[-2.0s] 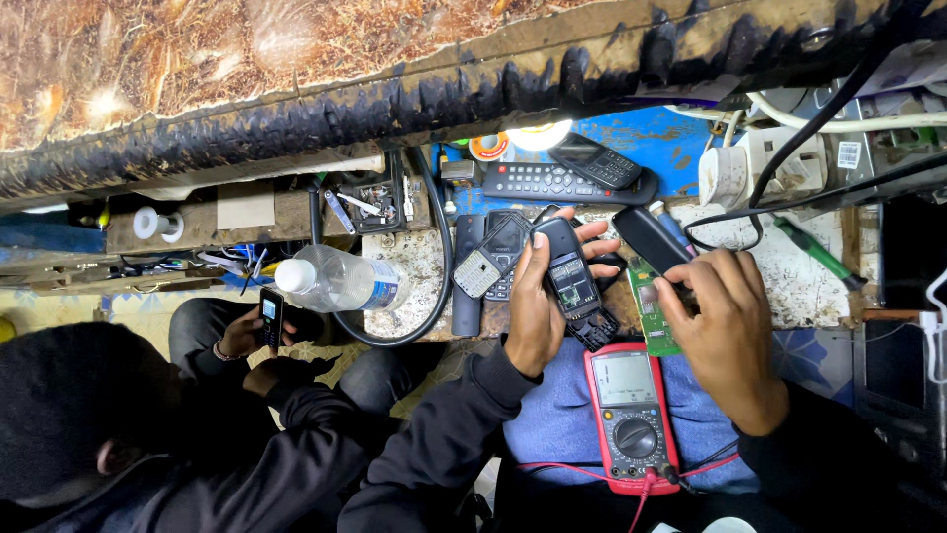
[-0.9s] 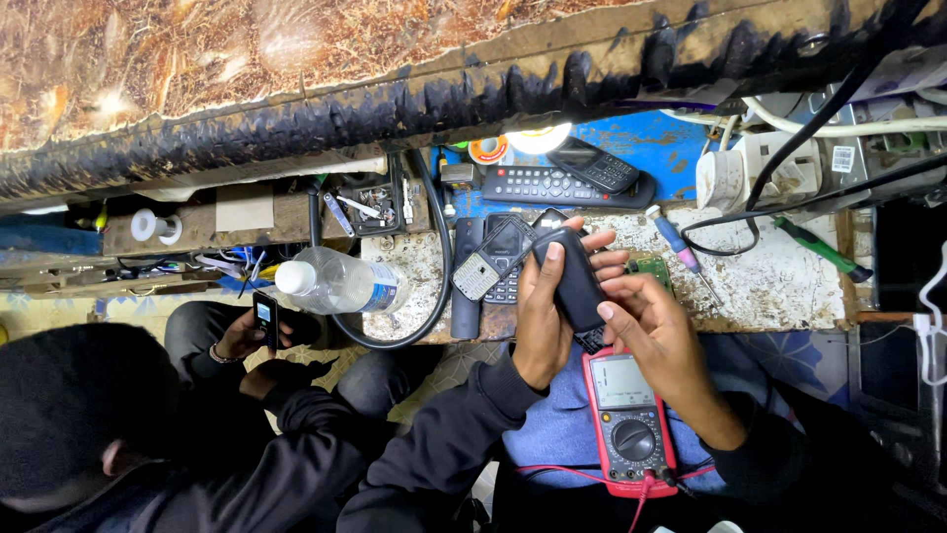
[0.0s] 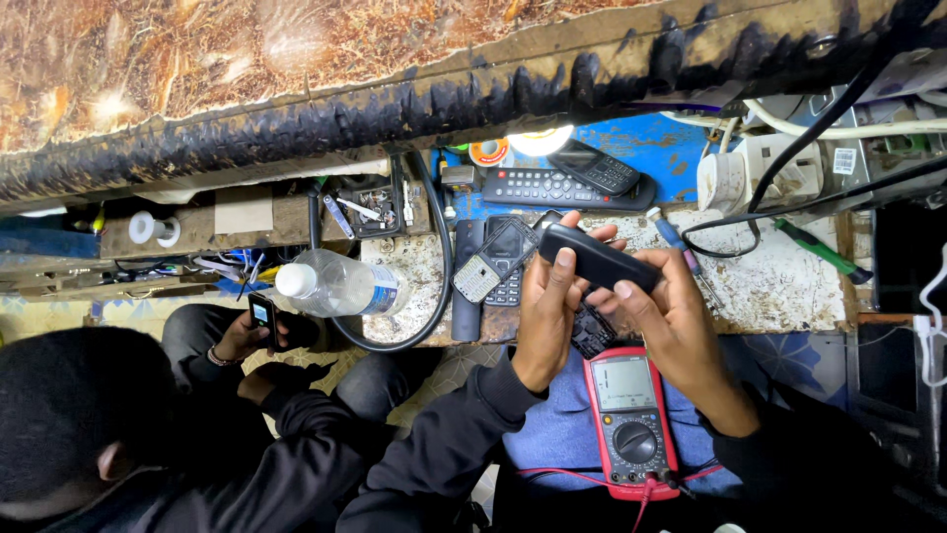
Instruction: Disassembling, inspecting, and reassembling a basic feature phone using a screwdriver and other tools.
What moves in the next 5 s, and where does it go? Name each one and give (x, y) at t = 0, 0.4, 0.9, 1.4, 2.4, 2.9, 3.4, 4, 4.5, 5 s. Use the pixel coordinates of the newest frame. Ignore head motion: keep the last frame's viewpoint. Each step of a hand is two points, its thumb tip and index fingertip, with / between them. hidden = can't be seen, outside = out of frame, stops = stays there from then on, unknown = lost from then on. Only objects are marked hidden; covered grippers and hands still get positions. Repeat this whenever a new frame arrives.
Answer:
black keypad feature phone: (598, 262) (646, 191) (643, 149) (644, 156) (665, 161) stops
black rounded feature phone: (595, 167) (595, 167) (595, 167) (595, 167) (574, 264) (560, 265) (567, 266) (571, 264) (571, 265) (591, 275)
left hand: (567, 253)/(577, 212) (542, 249)/(556, 217) (539, 251)/(563, 227) (545, 247)/(573, 228) (573, 260)/(579, 216) (560, 263)/(565, 245) (571, 263)/(571, 244) (585, 266)/(574, 247) (612, 276)/(582, 258) (620, 291)/(599, 258)
right hand: (630, 284)/(630, 264) (647, 232)/(632, 203) (626, 175)/(629, 140) (593, 197)/(616, 152) (601, 293)/(605, 262) (608, 296)/(586, 269) (617, 296)/(592, 273) (620, 294)/(597, 275) (619, 294)/(596, 265) (631, 290)/(603, 254)

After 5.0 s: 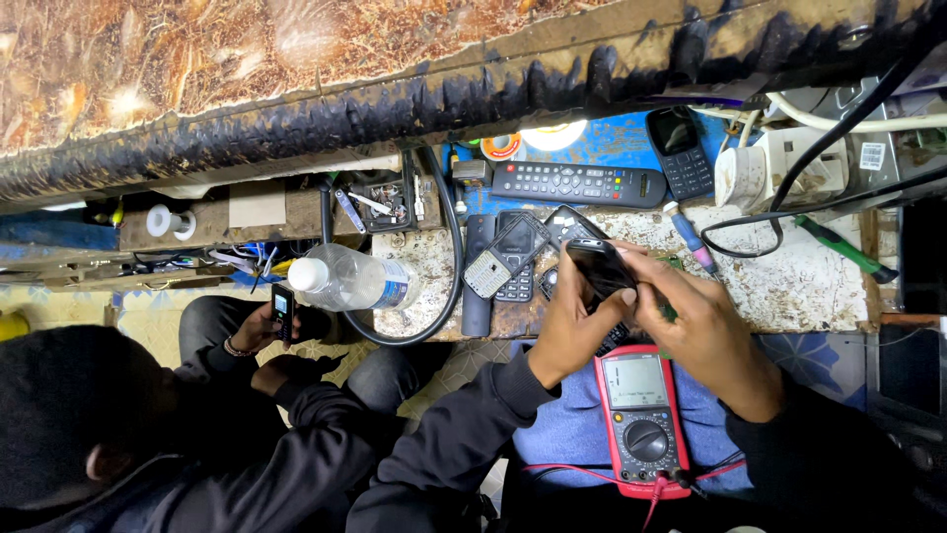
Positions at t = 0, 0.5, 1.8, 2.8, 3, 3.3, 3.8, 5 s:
black rounded feature phone: (601, 271) (618, 279) (577, 253) (587, 245) (587, 242) (594, 237) (628, 240) (599, 224)
dark rounded phone back cover: (601, 268) (620, 273) (666, 280) (670, 247) stops
blue and pink screwdriver: (692, 241) (692, 241) (692, 241) (692, 241) (698, 244) (749, 235) (712, 229) (685, 256)
left hand: (630, 287)/(609, 253) (645, 300)/(623, 266) (562, 242)/(610, 213) (540, 226)/(602, 198) (535, 227)/(600, 192) (542, 222)/(610, 189) (655, 255)/(646, 186) (570, 195)/(621, 161)
right hand: (642, 286)/(614, 249) (652, 285)/(639, 234) (686, 247)/(673, 213) (735, 281)/(739, 269) (701, 270)/(718, 261) (750, 254)/(765, 252) (697, 262)/(687, 238) (663, 280)/(686, 271)

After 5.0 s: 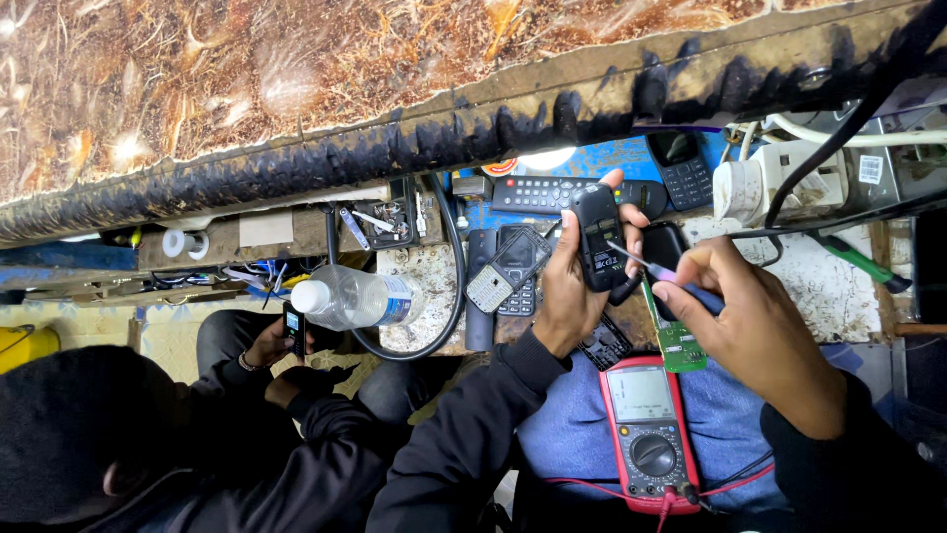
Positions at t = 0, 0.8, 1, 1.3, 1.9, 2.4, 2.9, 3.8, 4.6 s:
black rounded feature phone: (599, 237) (594, 236) (593, 236) (595, 238) (591, 238) (605, 243) (611, 245) (615, 248) (624, 268)
blue and pink screwdriver: (673, 278) (658, 272) (658, 271) (659, 273) (654, 268) (663, 273) (668, 277) (677, 272) (716, 262)
left hand: (567, 210)/(619, 173) (566, 215)/(600, 162) (557, 221)/(598, 161) (551, 228)/(599, 163) (551, 225)/(593, 164) (561, 220)/(612, 168) (566, 217)/(619, 171) (583, 214)/(633, 183) (653, 249)/(675, 243)
right hand: (666, 292)/(688, 283) (678, 285)/(680, 269) (681, 278)/(681, 266) (677, 283)/(681, 270) (682, 283)/(670, 257) (695, 287)/(687, 277) (712, 284)/(700, 264) (713, 285)/(706, 269) (745, 273)/(733, 262)

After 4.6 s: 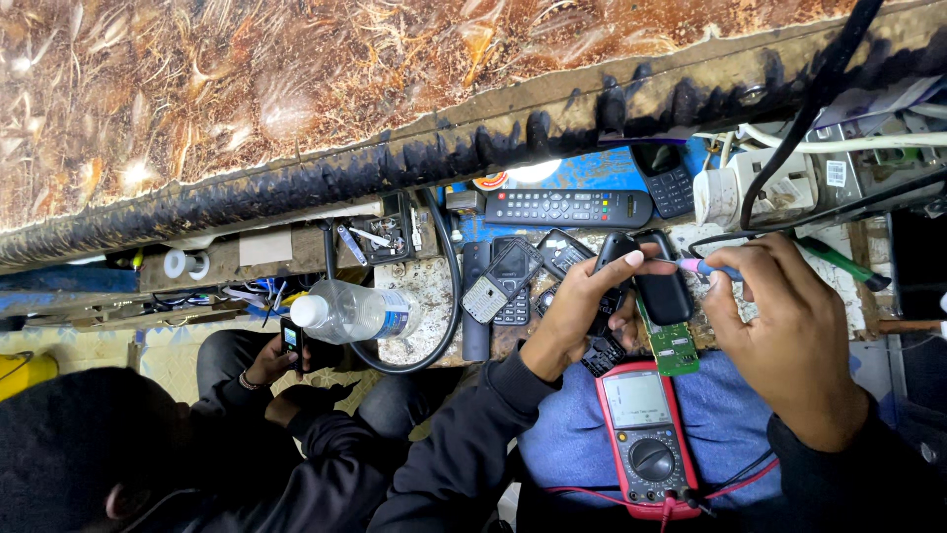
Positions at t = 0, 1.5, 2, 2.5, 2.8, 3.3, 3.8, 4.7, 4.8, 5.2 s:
black rounded feature phone: (613, 275) (594, 255) (590, 252) (599, 257) stops
blue and pink screwdriver: (698, 266) (657, 271) (663, 268) (670, 265) (676, 268) (680, 273) stops
left hand: (639, 256)/(661, 250) (575, 231)/(607, 190) (567, 229)/(597, 187) (569, 227)/(607, 191) (570, 227)/(610, 193) (573, 227)/(614, 195) stops
right hand: (727, 276)/(715, 266) (678, 295)/(655, 272) (686, 291)/(676, 263) (699, 283)/(692, 260) (685, 292)/(692, 256) (704, 288)/(698, 275) (704, 289)/(700, 276) (701, 287)/(707, 260) (703, 285)/(706, 266) (713, 290)/(706, 277)

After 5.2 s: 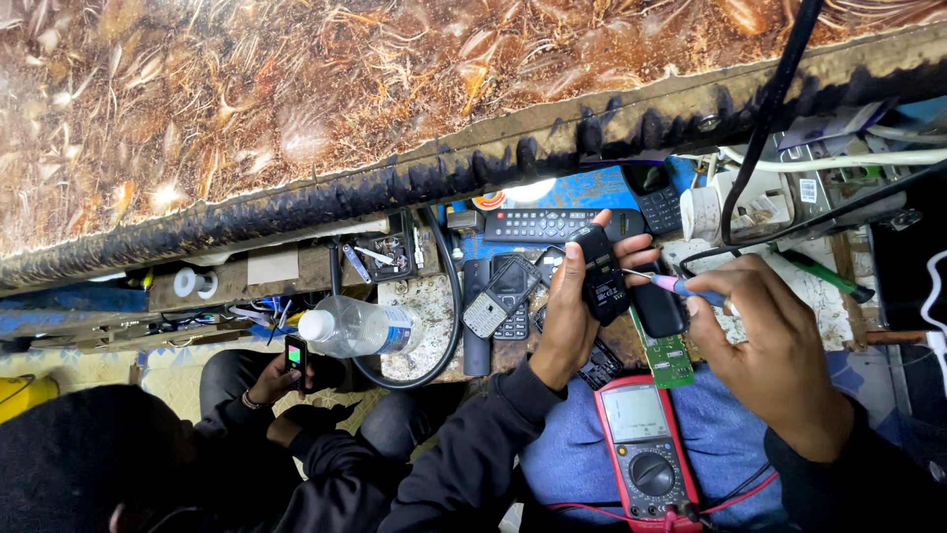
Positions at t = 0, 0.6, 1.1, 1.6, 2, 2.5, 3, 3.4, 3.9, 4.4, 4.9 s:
black rounded feature phone: (599, 274) (598, 274) (619, 311) (617, 302) (617, 295) (610, 290) (614, 295) (614, 299) (622, 325) (625, 332) (628, 334)
blue and pink screwdriver: (676, 286) (694, 284) (691, 283) (709, 283) (701, 281) (690, 281) (690, 283) (694, 284) (700, 311) (707, 315) (709, 318)
left hand: (573, 246)/(608, 212) (571, 246)/(605, 213) (616, 262)/(653, 267) (601, 258)/(649, 235) (602, 261)/(643, 226) (595, 258)/(628, 223) (597, 256)/(633, 226) (594, 258)/(639, 230) (594, 281)/(653, 258) (598, 288)/(655, 266) (600, 288)/(655, 268)
right hand: (702, 300)/(695, 288) (721, 295)/(718, 286) (709, 299)/(701, 283) (740, 295)/(740, 283) (732, 292)/(732, 282) (715, 303)/(698, 273) (722, 303)/(709, 283) (711, 314)/(718, 281) (738, 330)/(718, 306) (723, 335)/(726, 304) (728, 327)/(731, 304)

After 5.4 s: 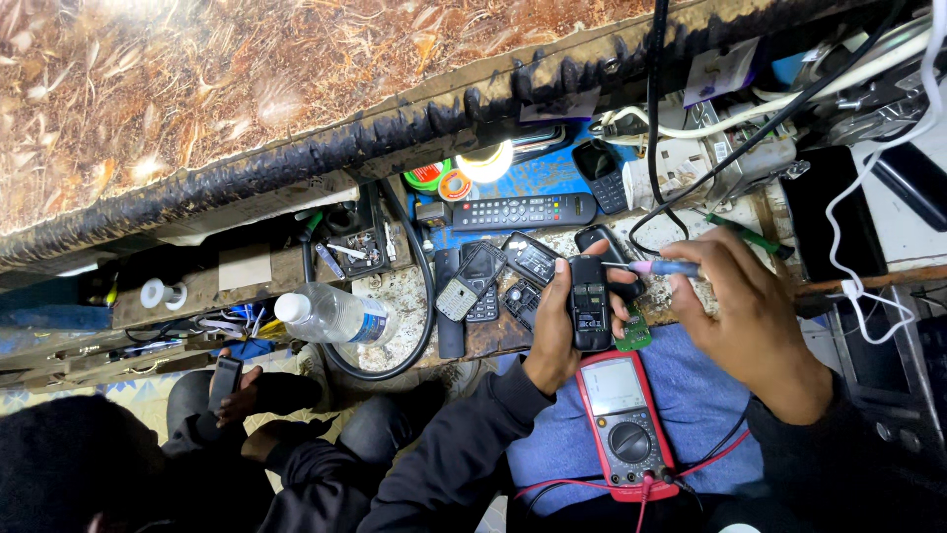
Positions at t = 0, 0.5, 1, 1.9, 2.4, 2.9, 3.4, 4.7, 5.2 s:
left hand: (563, 260)/(607, 241) (565, 258)/(609, 242) (570, 257)/(614, 245) (580, 259)/(618, 247) (580, 263)/(622, 253) (578, 259)/(618, 253) (582, 258)/(620, 255) (574, 253)/(615, 235) (581, 258)/(600, 225)
right hand: (680, 274)/(670, 251) (670, 275)/(674, 253) (687, 273)/(681, 263) (672, 284)/(681, 269) (678, 282)/(681, 254) (701, 275)/(691, 265) (692, 275)/(683, 264) (683, 282)/(672, 267) (660, 293)/(655, 274)

